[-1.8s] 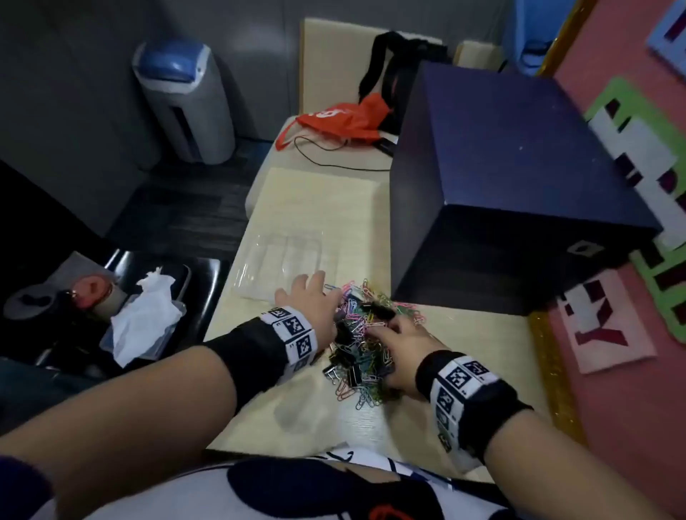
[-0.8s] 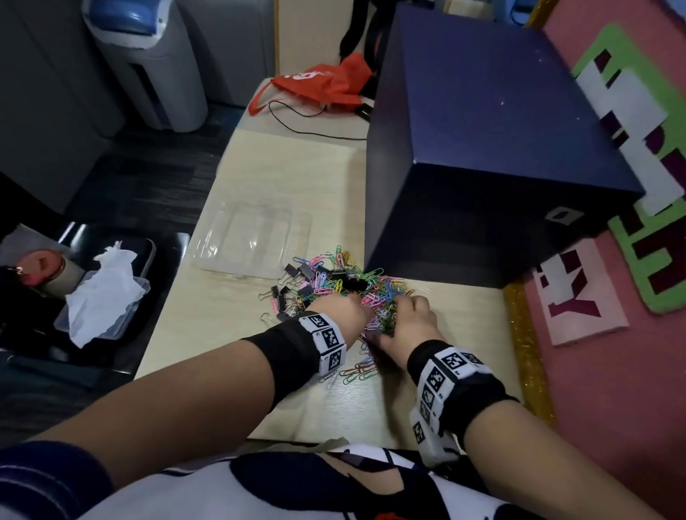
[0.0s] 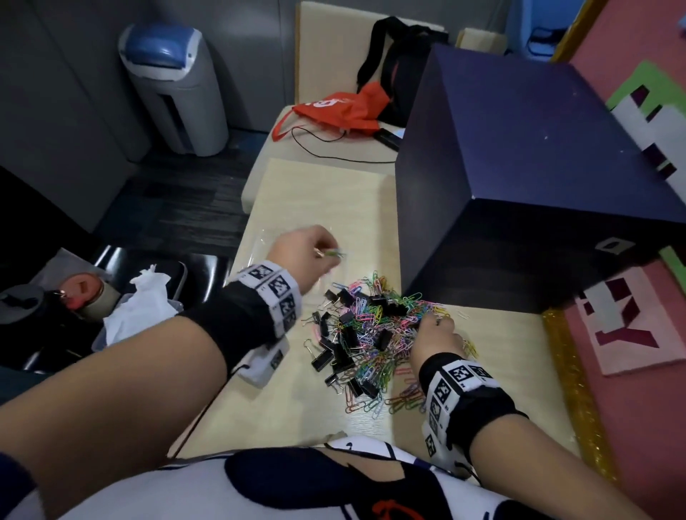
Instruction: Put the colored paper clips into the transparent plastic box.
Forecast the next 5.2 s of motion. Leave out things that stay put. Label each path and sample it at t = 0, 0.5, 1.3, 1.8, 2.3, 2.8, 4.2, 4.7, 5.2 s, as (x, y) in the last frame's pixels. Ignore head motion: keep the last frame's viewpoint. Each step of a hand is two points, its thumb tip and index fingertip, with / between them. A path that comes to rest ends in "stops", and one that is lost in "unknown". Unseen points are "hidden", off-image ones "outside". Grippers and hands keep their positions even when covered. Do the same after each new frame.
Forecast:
transparent plastic box: (264, 247) (293, 262) (293, 256) (283, 254) (298, 267) (301, 270) (315, 271) stops
heap of colored paper clips: (375, 343) (375, 343) (375, 343) (375, 343) (375, 343) (375, 343) (419, 351) (408, 352) (364, 350)
left hand: (340, 256)/(337, 247) (287, 283)/(275, 289) (273, 294)/(273, 294) (255, 281)/(262, 274) (300, 301)/(303, 298) (291, 299)/(295, 299) (393, 341)/(406, 328) (399, 335)/(399, 329) (322, 269)/(319, 263)
right hand: (430, 350)/(429, 320) (428, 346)/(430, 319) (435, 338)/(437, 315) (407, 315)/(409, 303) (330, 265)/(341, 261) (358, 277)/(351, 276) (428, 375)/(446, 318) (447, 353)/(432, 340) (377, 294)/(365, 289)

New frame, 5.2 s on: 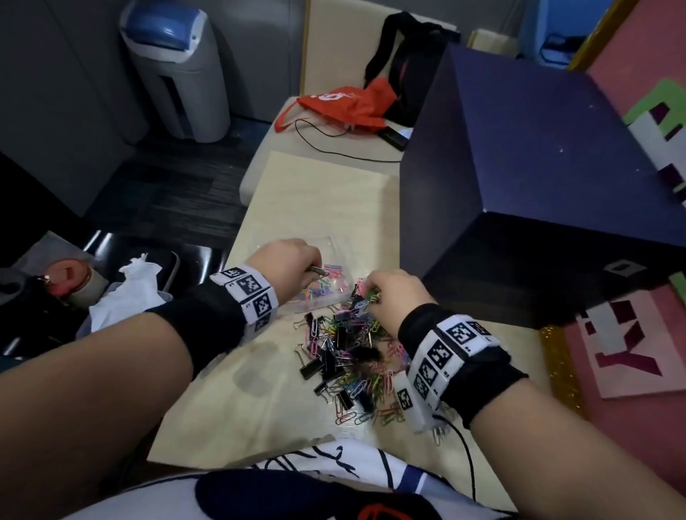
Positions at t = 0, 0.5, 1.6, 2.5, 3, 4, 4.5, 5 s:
heap of colored paper clips: (359, 359) (359, 359) (416, 375) (387, 368) (378, 364) stops
small black binder clip: hidden hidden hidden hidden hidden hidden (387, 317) (442, 356)
left hand: (320, 272)/(317, 266) (304, 277)/(311, 270) (405, 400)/(415, 332) (396, 333)/(405, 328) (342, 280)/(343, 270) (312, 287)/(302, 290) (339, 296)/(335, 286) (377, 344)/(382, 316)
right hand: (375, 302)/(363, 295) (362, 291)/(359, 279) (487, 370)/(497, 352) (444, 366)/(427, 348) (410, 328)/(404, 317) (397, 313)/(384, 296) (401, 329)/(397, 309) (440, 332)/(442, 328)

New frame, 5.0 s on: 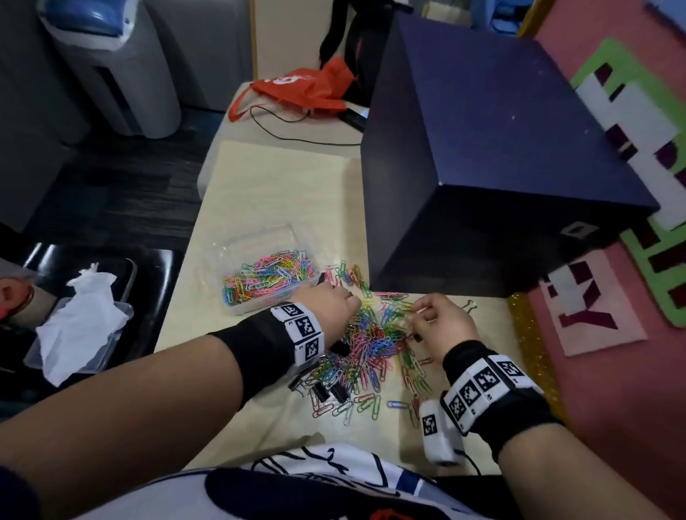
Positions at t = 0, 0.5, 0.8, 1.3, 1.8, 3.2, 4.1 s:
small black binder clip: (416, 336) (417, 333) (428, 314) (456, 317) (483, 319) stops
black binder clip: hidden hidden hidden (356, 294) (344, 280) (330, 295) (444, 304)
left hand: (350, 332)/(353, 303) (341, 319)/(353, 295) (339, 310)/(344, 298) (351, 296)/(349, 283) (344, 284)/(342, 271) (338, 297)/(338, 287) (355, 354)/(349, 325)
right hand: (411, 312)/(413, 307) (418, 323)/(421, 316) (427, 310)/(427, 304) (458, 325)/(437, 304) (408, 325)/(388, 292) (401, 338)/(372, 307) (441, 344)/(434, 328)

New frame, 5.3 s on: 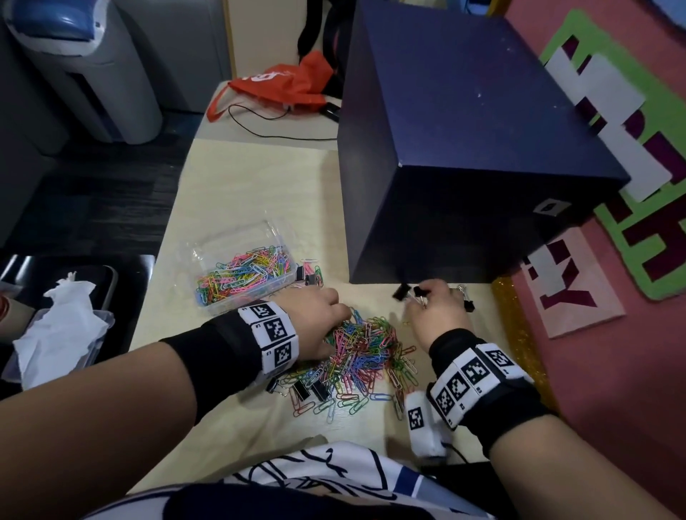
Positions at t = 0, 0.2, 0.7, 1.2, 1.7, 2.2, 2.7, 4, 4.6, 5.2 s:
heap of colored paper clips: (362, 354) (362, 354) (362, 354) (362, 354) (362, 354) (362, 354) (358, 346) (294, 334) stops
black binder clip: hidden hidden (330, 402) (336, 404) (341, 359) (357, 301) (420, 281) stops
left hand: (336, 348)/(347, 311) (321, 382)/(341, 316) (319, 374)/(323, 373) (334, 398)/(340, 392) (340, 367)/(344, 352) (353, 296)/(355, 291) (333, 373)/(345, 319) (274, 258)/(270, 243) (229, 264)/(242, 249) (224, 255)/(240, 251)
right hand: (412, 295)/(420, 285) (408, 366)/(420, 352) (396, 357)/(406, 362) (415, 384)/(425, 388) (421, 347)/(423, 329) (353, 319)/(350, 321) (365, 345)/(390, 310) (381, 338)/(368, 313) (381, 329)/(372, 309) (247, 252)/(261, 242)

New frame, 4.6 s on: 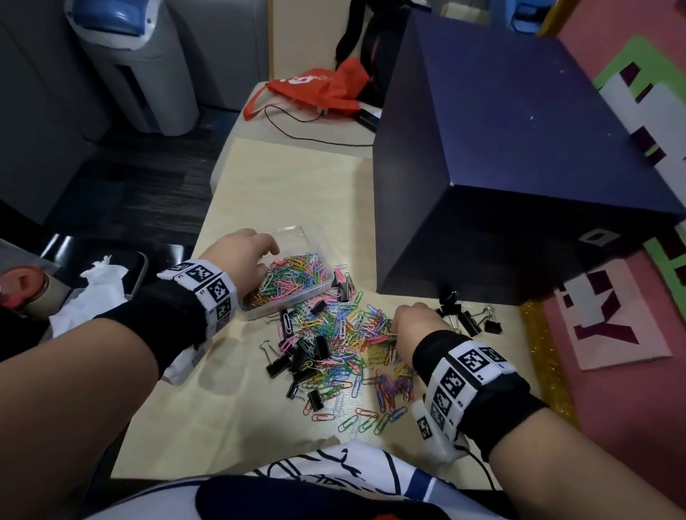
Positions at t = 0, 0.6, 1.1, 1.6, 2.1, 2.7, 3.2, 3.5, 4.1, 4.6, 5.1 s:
transparent plastic box: (283, 273) (276, 281) (285, 277) (268, 295) (274, 293) (275, 297) (275, 300) (279, 299) (279, 258) (277, 265) (277, 265)
black binder clip: hidden hidden hidden hidden (334, 279) (337, 290) (350, 301) (351, 306) (354, 316) (397, 332) (393, 337)
left hand: (263, 264)/(276, 250) (259, 254)/(274, 252) (271, 254)/(286, 248) (254, 259)/(280, 237) (253, 269)/(254, 269) (252, 276)/(248, 279) (275, 270)/(282, 268) (299, 283)/(288, 281) (282, 285)/(286, 288) (339, 326)/(364, 311) (335, 328)/(345, 310)
right hand: (406, 343)/(397, 322) (283, 254)/(296, 245) (336, 283)/(326, 276) (299, 275)/(292, 266) (357, 295)/(336, 270) (364, 307)/(339, 275) (369, 311)/(366, 304) (344, 288)/(330, 268) (377, 322)/(355, 298) (415, 334)/(402, 314) (406, 345)/(385, 322)

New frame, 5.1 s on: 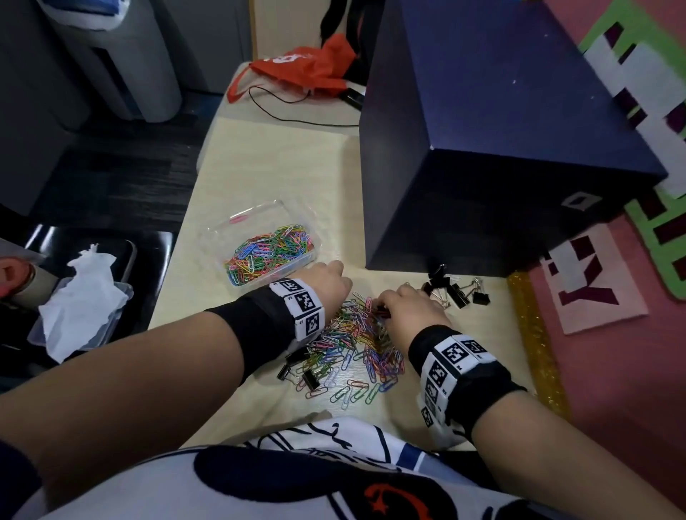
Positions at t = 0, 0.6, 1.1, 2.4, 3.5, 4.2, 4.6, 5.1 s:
black binder clip: (383, 311) (410, 279) stops
black binder clip: hidden hidden hidden hidden (349, 291) (394, 279) stops
black binder clip: hidden hidden hidden hidden hidden (368, 284) (386, 281) (386, 281)
left hand: (324, 304)/(335, 287) (355, 284)/(341, 272) (357, 278)/(343, 271) (307, 343)/(311, 304) (301, 357)/(297, 329) (364, 282)/(373, 263) (298, 319)/(290, 312) (293, 301)/(294, 295)
right hand: (396, 318)/(374, 296) (405, 279)/(410, 271) (412, 306)/(397, 287) (410, 325)/(406, 316) (354, 289)/(355, 284) (416, 326)/(422, 314) (396, 328)/(388, 305) (303, 372)/(297, 343)

